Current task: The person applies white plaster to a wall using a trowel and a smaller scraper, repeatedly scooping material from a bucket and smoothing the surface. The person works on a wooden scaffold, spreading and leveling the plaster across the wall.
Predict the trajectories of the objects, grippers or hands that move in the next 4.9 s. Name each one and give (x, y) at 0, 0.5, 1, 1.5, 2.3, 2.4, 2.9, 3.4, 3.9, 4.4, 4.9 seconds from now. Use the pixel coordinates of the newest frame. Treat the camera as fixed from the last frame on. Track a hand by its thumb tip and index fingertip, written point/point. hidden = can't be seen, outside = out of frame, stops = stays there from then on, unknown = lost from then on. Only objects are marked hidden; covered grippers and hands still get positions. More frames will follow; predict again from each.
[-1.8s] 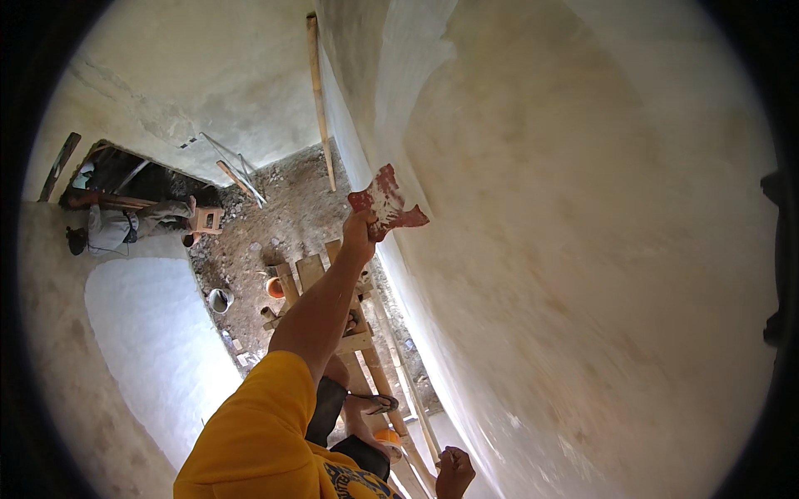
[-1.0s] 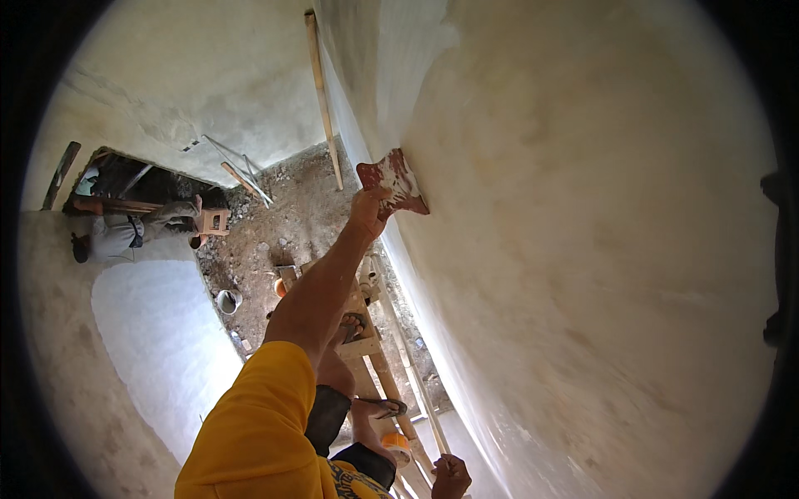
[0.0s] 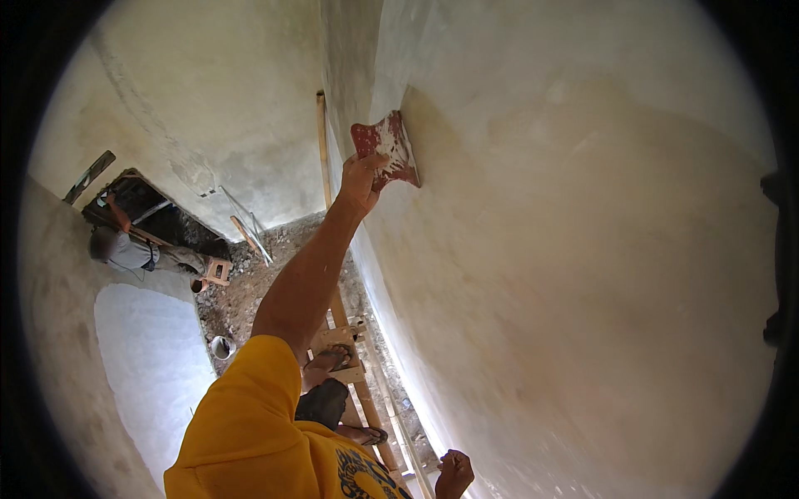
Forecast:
red plastic plaster scraper: (388, 151) (433, 176) (365, 235) (370, 223) (374, 257) (373, 259) (376, 247) (373, 226) (360, 236) (370, 223) (371, 199)
left hand: (385, 156)/(384, 146) (420, 217)/(419, 194) (365, 244)/(363, 238) (372, 229)/(371, 225) (376, 265)/(376, 259) (374, 265)/(374, 262) (373, 248)/(374, 247) (373, 227)/(374, 226) (361, 238)/(361, 236) (369, 227)/(369, 225) (372, 207)/(373, 203)
right hand: (449, 459)/(450, 453) (454, 485)/(455, 479) (451, 483)/(449, 479) (413, 450)/(411, 449) (396, 422)/(395, 423) (399, 423)/(398, 424) (400, 431)/(400, 431) (404, 429)/(404, 430) stops

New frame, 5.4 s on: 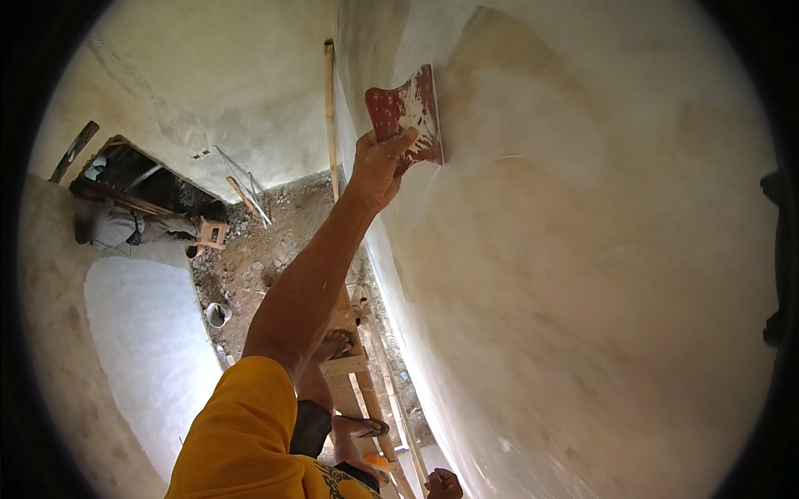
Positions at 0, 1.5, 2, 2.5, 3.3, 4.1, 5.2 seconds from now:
red plastic plaster scraper: (407, 121) (384, 247) (334, 296) (363, 435) (316, 191) outside (326, 8)
left hand: (412, 132)/(414, 124) (380, 252)/(382, 244) (334, 324)/(339, 304) (329, 452)/(337, 428) (320, 212)/(324, 209) (233, 1)/outside (311, 56)/(311, 36)
right hand: (434, 477)/(437, 471) outside outside outside outside outside outside

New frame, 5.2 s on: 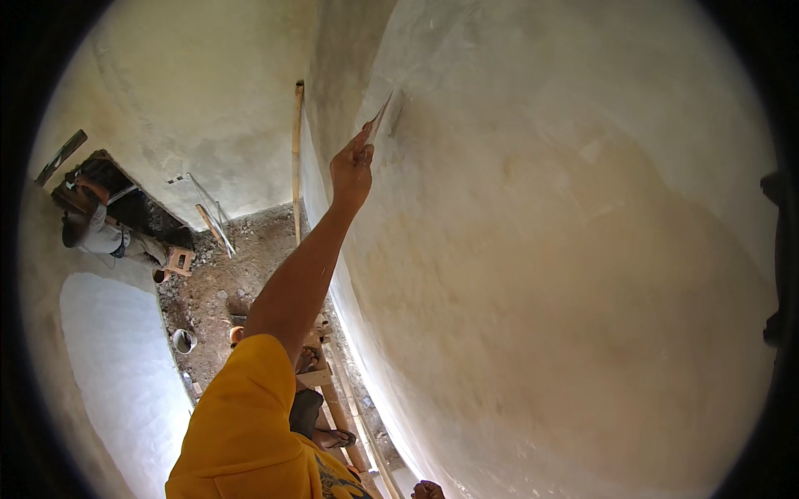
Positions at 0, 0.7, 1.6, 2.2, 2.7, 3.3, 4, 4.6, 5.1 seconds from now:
red plastic plaster scraper: (378, 122) (369, 128) (383, 240) (399, 223) (367, 198) (381, 169) (442, 245) (365, 193) (366, 223)
left hand: (373, 146)/(368, 133) (369, 134)/(369, 135) (373, 246)/(375, 232) (387, 234)/(387, 222) (365, 199)/(364, 197) (380, 172)/(381, 168) (433, 259)/(433, 249) (365, 206)/(364, 201) (365, 227)/(365, 224)
right hand: (422, 487)/(423, 483) (420, 477)/(423, 474) (420, 484)/(426, 480) (408, 466)/(412, 463) (409, 462)/(413, 459) (414, 465)/(418, 460) (426, 471)/(430, 465) (414, 470)/(419, 466) (408, 450)/(412, 447)

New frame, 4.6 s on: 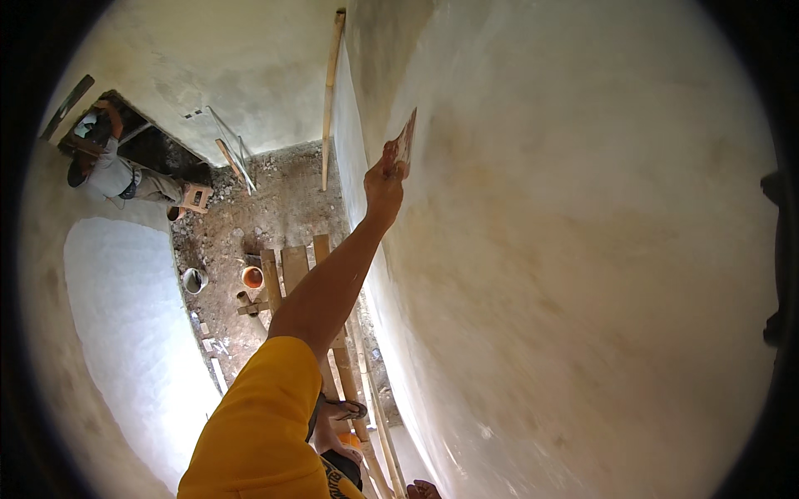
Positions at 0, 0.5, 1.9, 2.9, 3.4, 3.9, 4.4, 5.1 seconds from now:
red plastic plaster scraper: (402, 146) (399, 186) (477, 122) (446, 195) (489, 49) (737, 154) (482, 174) hidden
left hand: (401, 165)/(400, 156) (397, 192)/(397, 187) (458, 165)/(462, 150) (444, 216)/(445, 205) (489, 44)/(485, 44) (708, 198)/(700, 165) (481, 173)/(480, 166) unknown
right hand: (412, 488)/(417, 483) (409, 470)/(414, 466) (407, 480)/(415, 472) (429, 485)/(436, 477) (424, 486)/(431, 480) (437, 473)/(443, 468) (442, 479)/(447, 474) (447, 470)/(451, 466)

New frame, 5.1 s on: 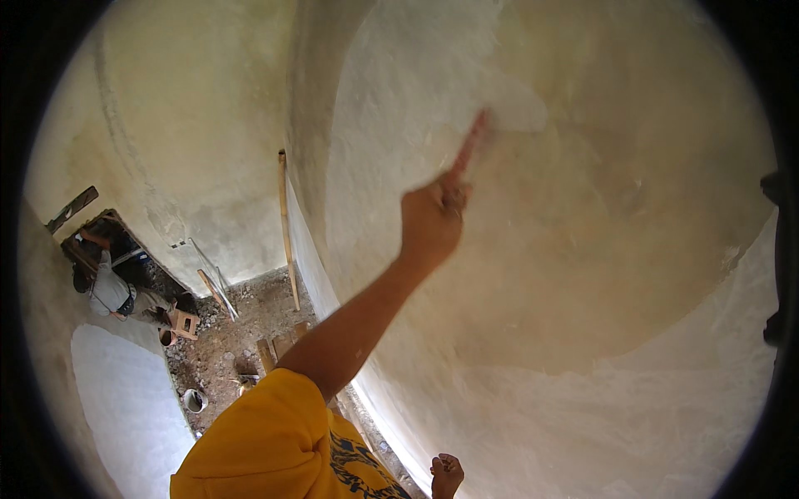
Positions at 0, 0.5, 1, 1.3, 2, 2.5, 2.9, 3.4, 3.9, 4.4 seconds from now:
red plastic plaster scraper: (464, 155) (458, 167) (411, 56) (431, 130) (456, 159) (405, 147) (365, 168) (459, 392) (273, 359) (254, 371)
left hand: (456, 194)/(458, 183) (446, 193)/(456, 166) (391, 70)/(393, 58) (403, 152)/(418, 138) (444, 194)/(454, 169) (407, 158)/(409, 162) (368, 174)/(371, 181) (432, 390)/(457, 376) (265, 368)/(263, 368) (249, 367)/(249, 372)
right hand: (436, 462)/(439, 459) (432, 450)/(437, 447) (432, 449)/(437, 447) (426, 456)/(432, 453) (439, 461)/(443, 459) (442, 452)/(446, 449) (430, 452)/(434, 450) (410, 481)/(413, 477) outside (396, 483)/(396, 485)

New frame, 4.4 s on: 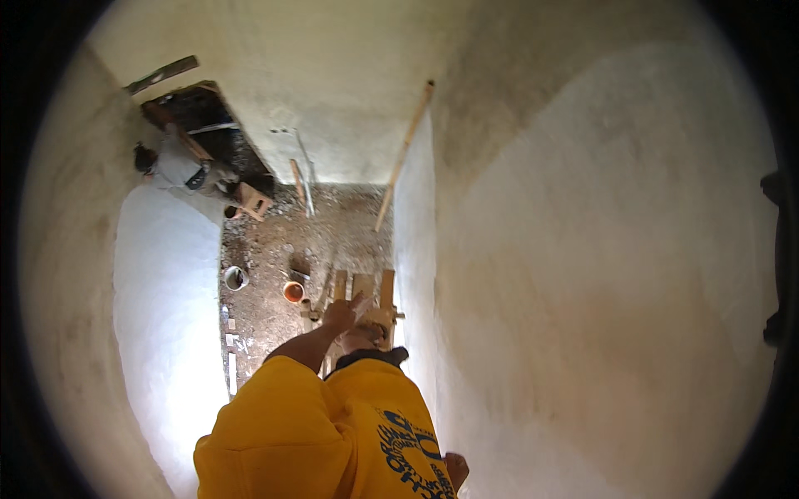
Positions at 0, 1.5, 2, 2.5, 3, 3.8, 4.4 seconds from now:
red plastic plaster scraper: (362, 306) (441, 265) (451, 251) (466, 249) (497, 275) (502, 244) (520, 247)
left hand: (361, 302)/(355, 302) (440, 265)/(440, 262) (450, 254)/(449, 251) (465, 257)/(466, 252) (486, 281)/(488, 271) (502, 252)/(504, 251) (520, 258)/(518, 258)
right hand: (449, 454)/(447, 454) (403, 466)/(397, 468) (401, 458)/(398, 461) (397, 466)/(399, 467) (411, 474)/(411, 475) (429, 464)/(430, 464) (442, 457)/(440, 456)

